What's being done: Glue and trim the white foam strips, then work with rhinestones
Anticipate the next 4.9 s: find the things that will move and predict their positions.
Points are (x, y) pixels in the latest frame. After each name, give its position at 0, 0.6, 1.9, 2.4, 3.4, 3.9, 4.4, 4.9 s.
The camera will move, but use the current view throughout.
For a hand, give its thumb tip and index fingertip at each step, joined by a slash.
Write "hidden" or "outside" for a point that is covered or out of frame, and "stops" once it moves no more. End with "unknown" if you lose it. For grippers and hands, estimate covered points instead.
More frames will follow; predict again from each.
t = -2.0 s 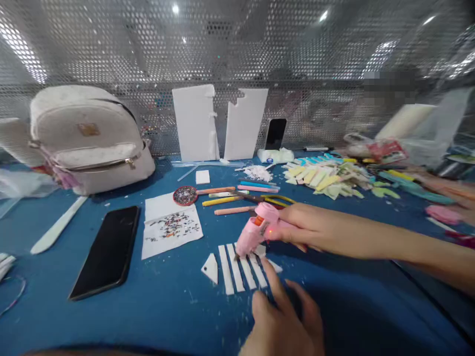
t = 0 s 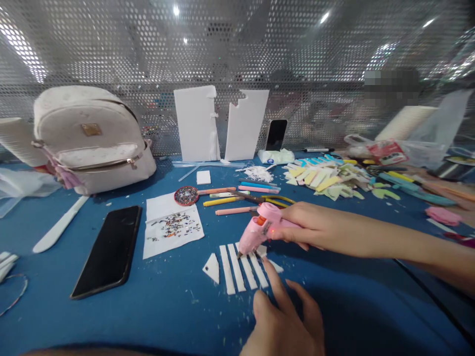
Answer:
pink hot glue gun: (261, 226) (261, 229) (273, 230) (271, 229) (270, 227) (273, 229) stops
left hand: outside/(294, 284) (345, 353)/(294, 283) outside/(293, 284) outside/(294, 282) outside/(295, 284) outside/(293, 283) outside/(294, 284) outside/(292, 284)
right hand: (270, 233)/(261, 236) (271, 235)/(257, 242) (283, 236)/(287, 252) (281, 236)/(287, 248) (279, 235)/(287, 247) (284, 237)/(290, 248) unknown

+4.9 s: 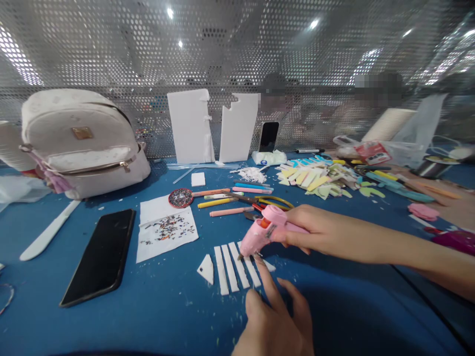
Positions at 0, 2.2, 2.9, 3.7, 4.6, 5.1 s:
pink hot glue gun: (264, 228) (267, 231) (278, 218) (285, 216) (290, 215) (289, 215)
left hand: outside/(284, 281) outside/(287, 282) outside/(287, 282) (274, 310)/(275, 279) (270, 324)/(265, 276) unknown
right hand: (273, 237)/(270, 246) (273, 239)/(256, 249) (285, 228)/(304, 240) (297, 223)/(292, 232) (305, 221)/(293, 233) (303, 220)/(293, 233)

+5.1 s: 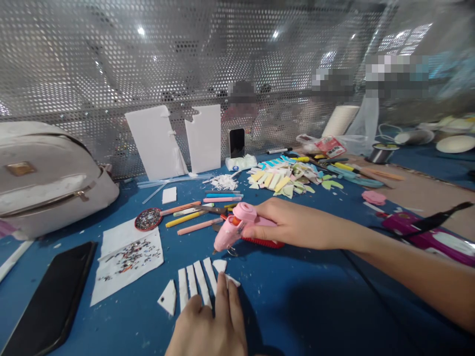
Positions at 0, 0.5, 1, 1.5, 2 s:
right hand: (243, 231)/(242, 242) (244, 232)/(240, 244) (242, 231)/(258, 242) (243, 230)/(239, 241) (242, 231)/(246, 238)

